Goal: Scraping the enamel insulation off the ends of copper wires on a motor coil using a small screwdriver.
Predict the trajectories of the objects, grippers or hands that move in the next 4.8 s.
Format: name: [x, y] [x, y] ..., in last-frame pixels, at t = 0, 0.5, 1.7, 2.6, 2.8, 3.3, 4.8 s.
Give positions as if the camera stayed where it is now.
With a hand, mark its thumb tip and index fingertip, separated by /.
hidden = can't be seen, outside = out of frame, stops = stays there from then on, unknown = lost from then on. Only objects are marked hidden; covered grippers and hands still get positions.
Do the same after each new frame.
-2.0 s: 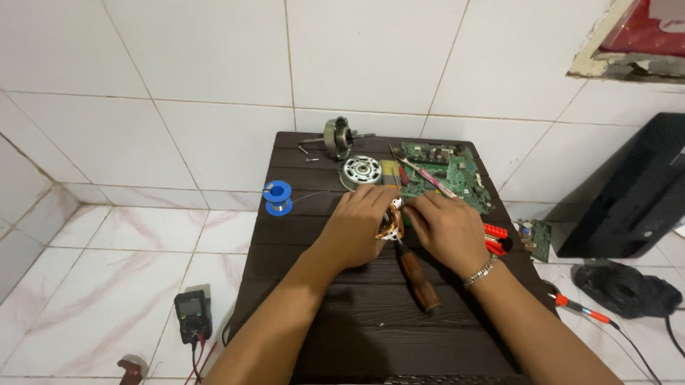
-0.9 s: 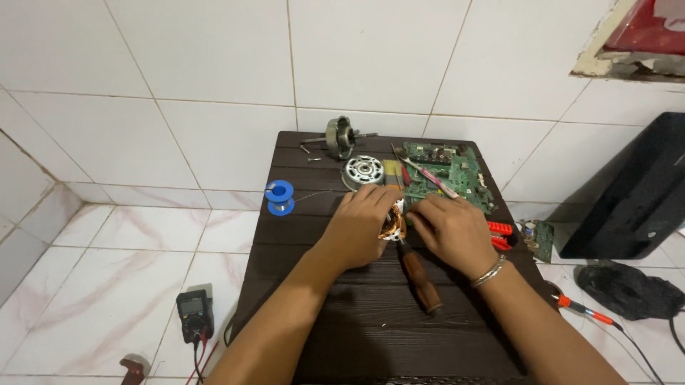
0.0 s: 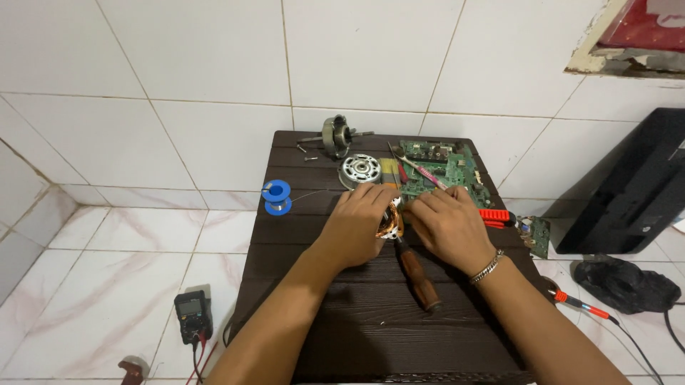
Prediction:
copper-wound motor coil: [390, 219] [389, 220] [381, 210] [342, 173] [327, 167] [354, 180] [336, 169]
pink and white toothbrush: [426, 174] [426, 174] [427, 172] [396, 173] [381, 183] [386, 181] [385, 188]
left hand: [378, 240]/[397, 193] [377, 239]/[397, 194] [384, 242]/[381, 184] [360, 184]/[333, 152] [347, 182]/[314, 144] [370, 187]/[343, 151] [353, 179]/[327, 146]
right hand: [407, 210]/[412, 211] [409, 208]/[411, 206] [440, 186]/[445, 180] [421, 202]/[411, 183] [410, 212]/[396, 191] [408, 211]/[398, 190] [404, 213]/[397, 194]

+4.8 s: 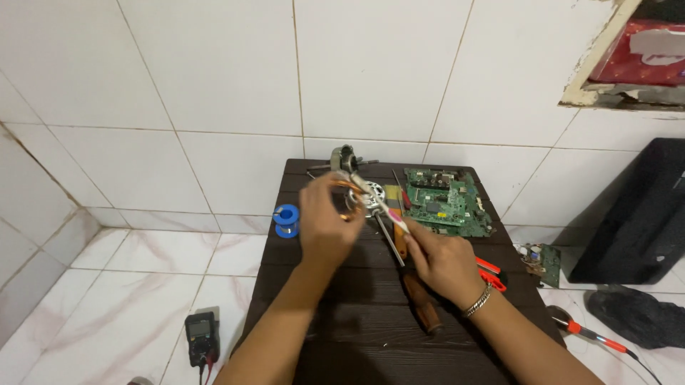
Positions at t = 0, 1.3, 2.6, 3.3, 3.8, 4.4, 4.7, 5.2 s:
copper-wound motor coil: [346, 197] [383, 228] [388, 238] [388, 242] stops
pink and white toothbrush: [392, 215] [418, 204] stops
left hand: [361, 207]/[338, 175] [395, 237]/[383, 198] [374, 244]/[398, 213] [380, 268]/[396, 219] [381, 264]/[399, 222] [377, 265]/[398, 222] stops
right hand: [410, 239]/[403, 221] [425, 240]/[431, 234] [413, 242]/[420, 247] [413, 243]/[421, 248] [416, 245]/[422, 247] [416, 248]/[420, 249] stops

